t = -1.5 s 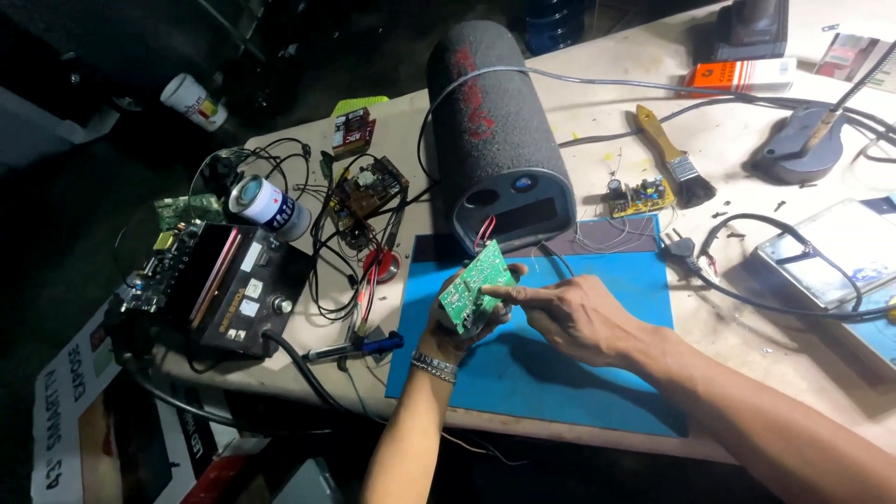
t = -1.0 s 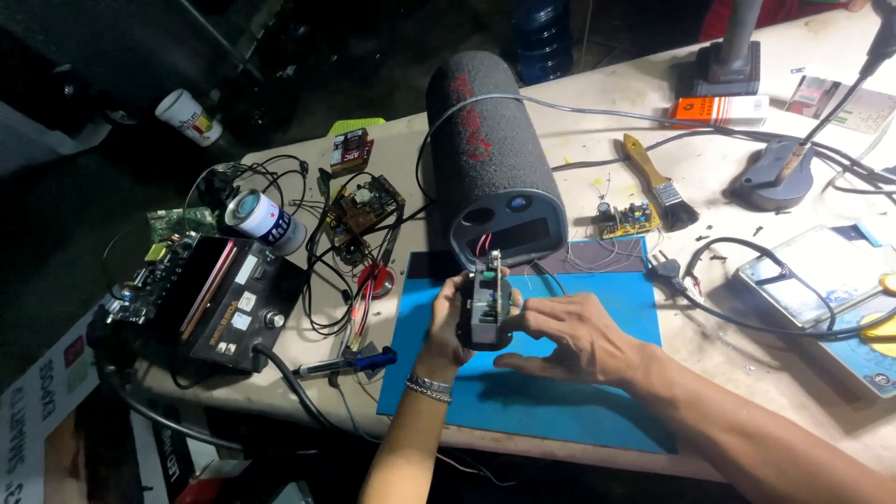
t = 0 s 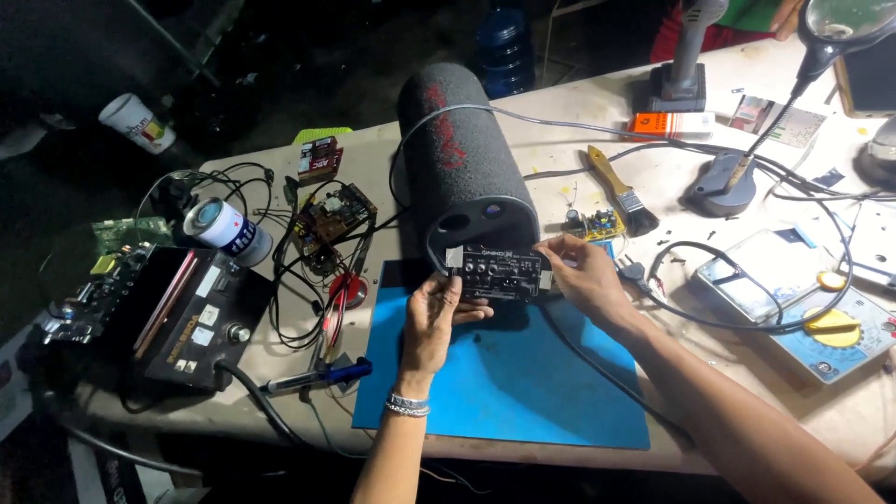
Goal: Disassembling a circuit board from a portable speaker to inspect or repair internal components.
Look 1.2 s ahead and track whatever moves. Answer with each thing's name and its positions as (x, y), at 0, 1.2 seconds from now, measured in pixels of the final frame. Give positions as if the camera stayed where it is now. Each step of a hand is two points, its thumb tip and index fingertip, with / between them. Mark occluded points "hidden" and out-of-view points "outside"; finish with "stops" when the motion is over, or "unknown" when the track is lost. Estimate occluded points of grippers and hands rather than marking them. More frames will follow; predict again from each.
right hand: (540, 249)/(542, 253) (517, 312)/(489, 290)

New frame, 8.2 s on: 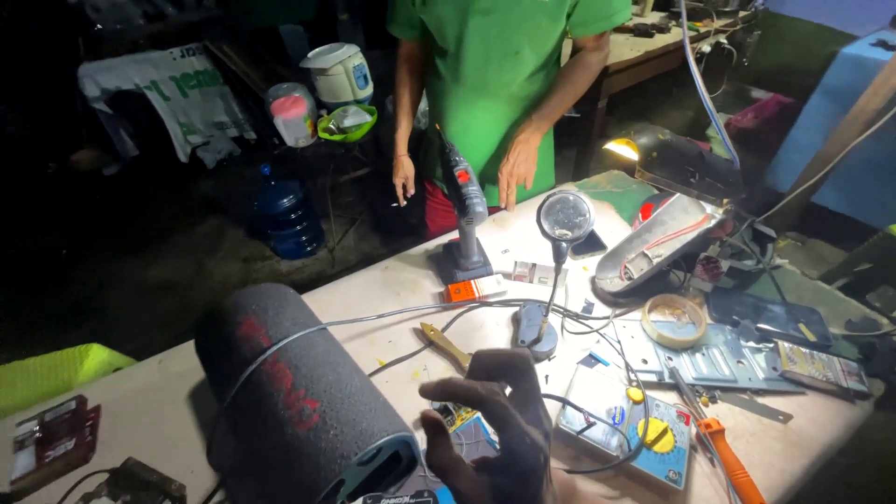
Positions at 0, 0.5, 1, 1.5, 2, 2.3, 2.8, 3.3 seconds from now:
right hand: (424, 411)/(428, 386) (441, 463)/(438, 475) outside/(424, 503) outside outside/(411, 500) (429, 496)/(426, 495) outside/(437, 502) (416, 479)/(416, 475)

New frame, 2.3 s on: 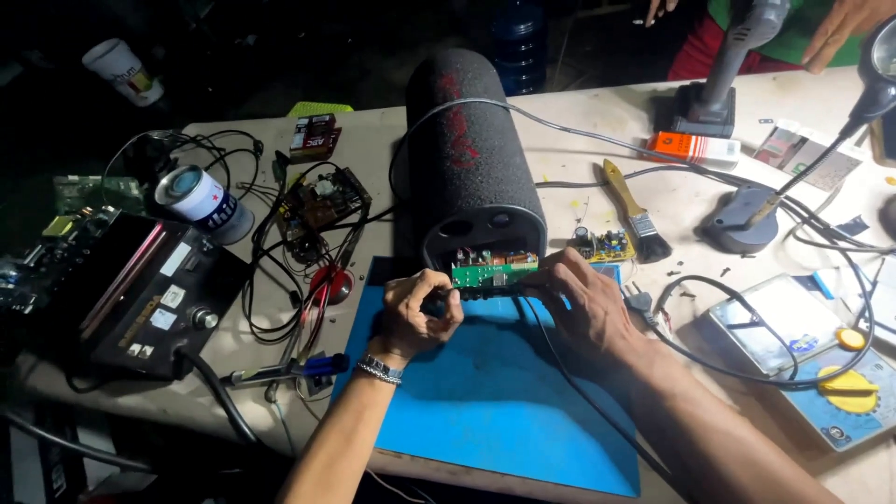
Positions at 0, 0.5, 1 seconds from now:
left hand: (459, 290)/(450, 296) (470, 301)/(450, 271) (463, 298)/(441, 268)

